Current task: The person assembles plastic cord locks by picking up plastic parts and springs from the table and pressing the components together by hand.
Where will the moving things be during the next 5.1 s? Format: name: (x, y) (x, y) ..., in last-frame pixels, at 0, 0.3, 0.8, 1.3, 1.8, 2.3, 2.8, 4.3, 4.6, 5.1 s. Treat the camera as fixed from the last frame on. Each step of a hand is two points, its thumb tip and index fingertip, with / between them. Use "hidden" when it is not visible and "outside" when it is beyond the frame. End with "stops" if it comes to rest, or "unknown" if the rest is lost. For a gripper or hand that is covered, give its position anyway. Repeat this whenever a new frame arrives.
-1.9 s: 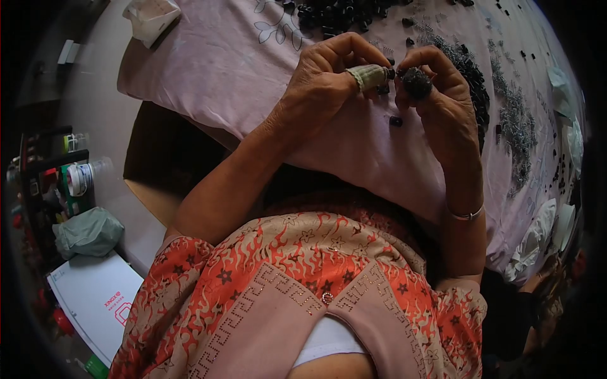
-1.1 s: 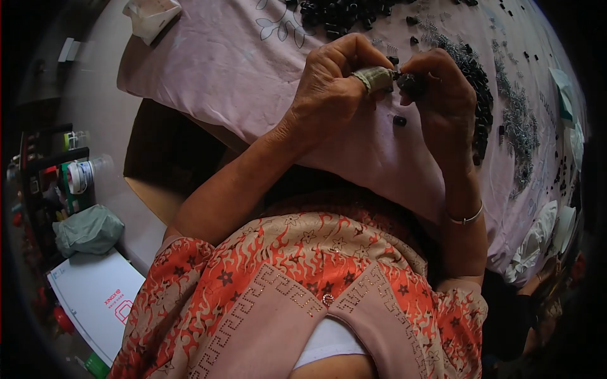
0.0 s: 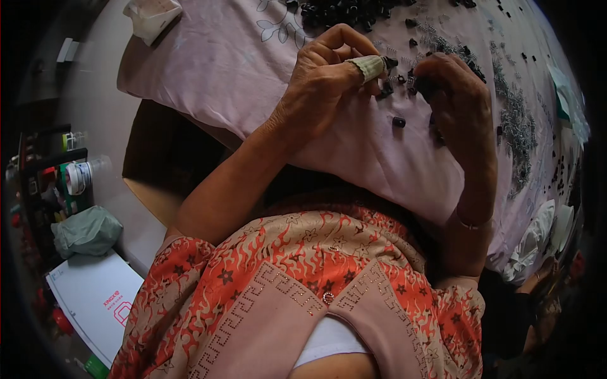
black plastic cord lock body: (391, 63) (388, 62) (387, 62) (382, 59) (377, 51) (333, 21) (339, 31) (318, 28) (322, 28) (326, 29)
left hand: (368, 66)/(377, 52) (370, 62)/(376, 54) (370, 64)/(377, 54) (363, 62)/(376, 49) (356, 57)/(370, 45) (315, 32)/(327, 18) (329, 34)/(330, 28) (308, 30)/(306, 25) (312, 32)/(310, 27) (317, 35)/(315, 28)
right hand: (428, 86)/(426, 72) (412, 117)/(407, 111) (432, 102)/(426, 75) (423, 270)/(432, 248) (434, 282)/(442, 265) (525, 313)/(530, 307) (391, 83)/(391, 58) (376, 53)/(365, 36) (438, 97)/(436, 73) (416, 61)/(400, 36)

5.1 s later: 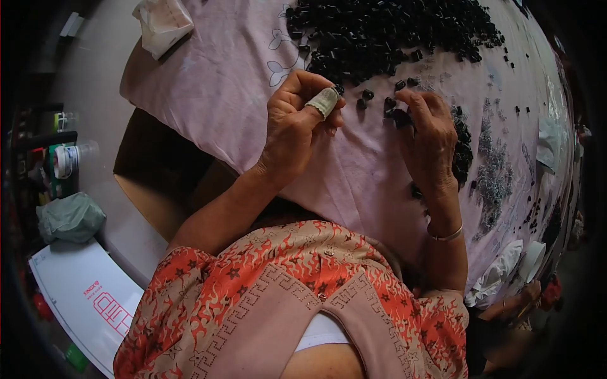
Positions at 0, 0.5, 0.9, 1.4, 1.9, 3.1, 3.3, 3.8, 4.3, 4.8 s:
black plastic cord lock body: (339, 90) (341, 92) (346, 96) (370, 101) (370, 113) (370, 115) (373, 113) (376, 124) (378, 123) (376, 130)
left hand: (330, 94)/(329, 87) (330, 99)/(333, 88) (337, 99)/(340, 92) (358, 104)/(362, 98) (361, 113)/(361, 108) (356, 116)/(367, 105) (356, 117)/(367, 104) (363, 126)/(372, 118) (365, 124)/(373, 113) (368, 123)/(378, 126)
right hand: (411, 122)/(403, 98) (393, 100)/(374, 74) (427, 156)/(418, 132) (413, 120)/(406, 103) (395, 105)/(394, 94) (414, 124)/(415, 112) (428, 126)/(426, 116) (394, 137)/(386, 120) (391, 133)/(391, 118) (387, 138)/(389, 127)

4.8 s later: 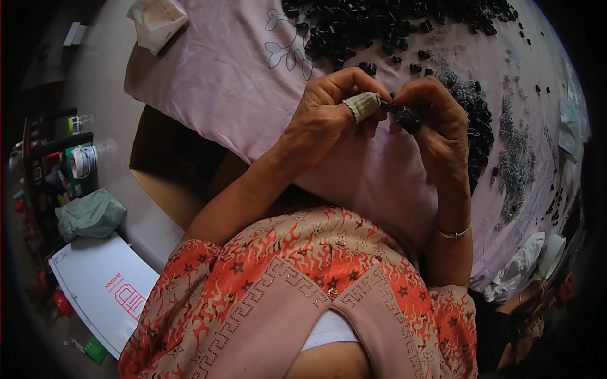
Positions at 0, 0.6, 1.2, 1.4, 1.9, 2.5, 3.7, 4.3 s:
black plastic cord lock body: (384, 104) (384, 107) (387, 110) (381, 103) (384, 104) (386, 102) (381, 119) (380, 117)
left hand: (375, 97)/(386, 100) (374, 98)/(383, 99) (375, 103)/(382, 106) (371, 98)/(378, 96) (375, 98)/(382, 94) (373, 98)/(381, 94) (368, 113)/(378, 112) (367, 110)/(377, 109)
right hand: (398, 113)/(398, 100) (395, 112)/(394, 100) (408, 119)/(398, 106) (400, 118)/(392, 99) (399, 121)/(392, 101) (407, 118)/(400, 101) (402, 126)/(395, 114) (404, 124)/(393, 108)

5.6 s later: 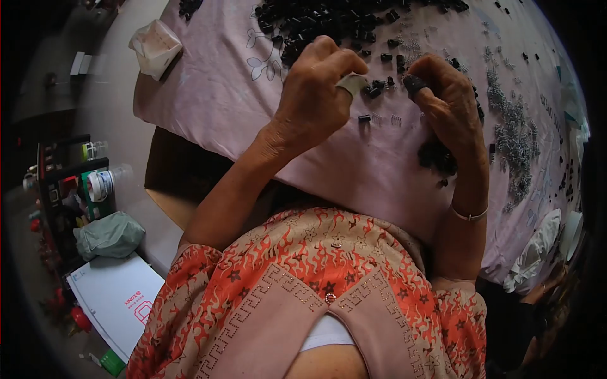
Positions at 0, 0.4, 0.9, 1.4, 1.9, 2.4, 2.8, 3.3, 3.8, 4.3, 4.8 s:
black plastic cord lock body: hidden hidden (362, 79) (337, 81) (335, 81) (344, 93) (341, 92) (340, 94) (346, 93) (349, 98) (353, 107)
small metal spring: (396, 121) (396, 121) (396, 121) (396, 121) (387, 112) (377, 100) (366, 89) (367, 90) (369, 91) (353, 97) hidden
left hand: (353, 81)/(357, 70) (371, 91)/(378, 82) (361, 93)/(359, 74) (328, 88)/(331, 74) (331, 89)/(331, 76) (331, 96)/(342, 81) (329, 101)/(340, 84) (330, 96)/(343, 85) (333, 93)/(343, 81) (332, 105)/(346, 87) (341, 110)/(350, 96)
right hand: (417, 91)/(415, 82) (413, 89)/(411, 79) (414, 85)/(410, 75) (400, 92)/(401, 80) (420, 118)/(407, 102) (389, 102)/(385, 87) (374, 93)/(376, 82) (377, 93)/(378, 83) (377, 94)/(378, 82) (365, 104)/(363, 89) (369, 114)/(364, 99)

